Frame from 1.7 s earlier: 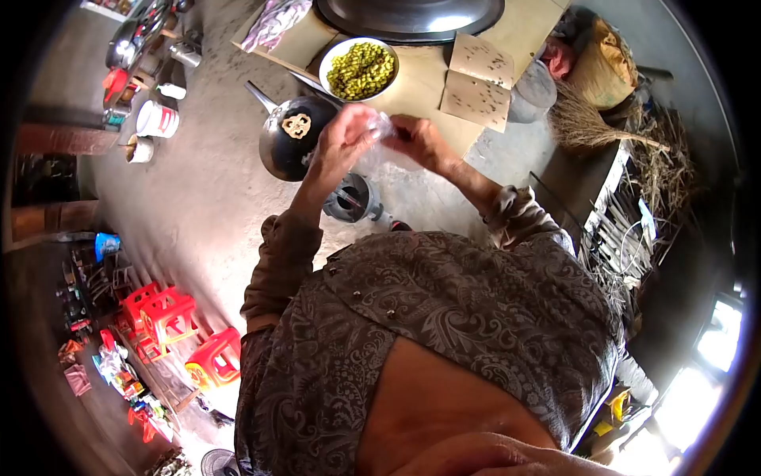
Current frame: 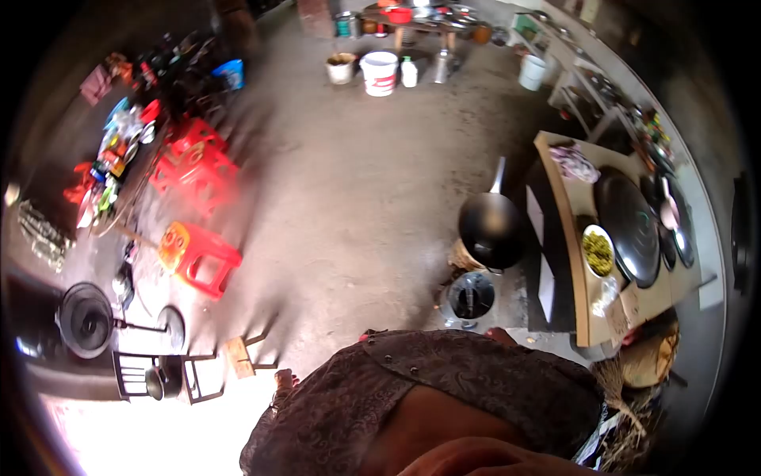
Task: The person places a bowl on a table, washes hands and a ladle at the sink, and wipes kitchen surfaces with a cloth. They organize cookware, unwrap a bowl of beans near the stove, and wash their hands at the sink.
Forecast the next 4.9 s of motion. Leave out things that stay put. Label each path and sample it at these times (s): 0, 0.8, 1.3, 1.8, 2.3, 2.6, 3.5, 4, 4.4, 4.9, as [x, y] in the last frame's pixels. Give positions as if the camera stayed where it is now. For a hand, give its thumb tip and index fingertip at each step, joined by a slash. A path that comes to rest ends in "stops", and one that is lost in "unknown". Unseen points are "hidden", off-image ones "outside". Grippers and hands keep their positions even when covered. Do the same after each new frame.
left hand: [291, 364]/[293, 369] [277, 275]/[282, 277] [284, 188]/[287, 191] [350, 83]/[350, 85] [368, 81]/[367, 82] [411, 55]/[409, 57] [505, 2]/[508, 3] [515, 19]/[520, 20] [520, 22]/[526, 23] [489, 48]/[489, 45]
right hand: [480, 326]/[485, 328] [418, 182]/[420, 186] [432, 133]/[433, 142] [439, 93]/[439, 101] [487, 81]/[484, 86] [503, 90]/[499, 95] [531, 84]/[528, 87] [535, 96]/[532, 97] [540, 95]/[536, 98] [541, 86]/[537, 90]

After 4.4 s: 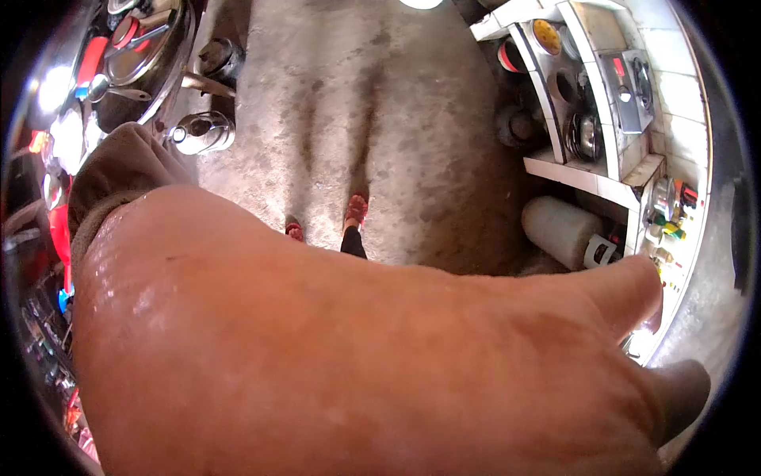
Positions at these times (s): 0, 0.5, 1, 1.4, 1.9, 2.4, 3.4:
left hand: [427, 380]/[485, 360] [283, 164]/[278, 133] [260, 192]/[256, 202] [268, 130]/[263, 136] outside unknown
right hand: [458, 332]/[447, 335] [463, 341]/[451, 344] [648, 241]/[627, 185] unknown

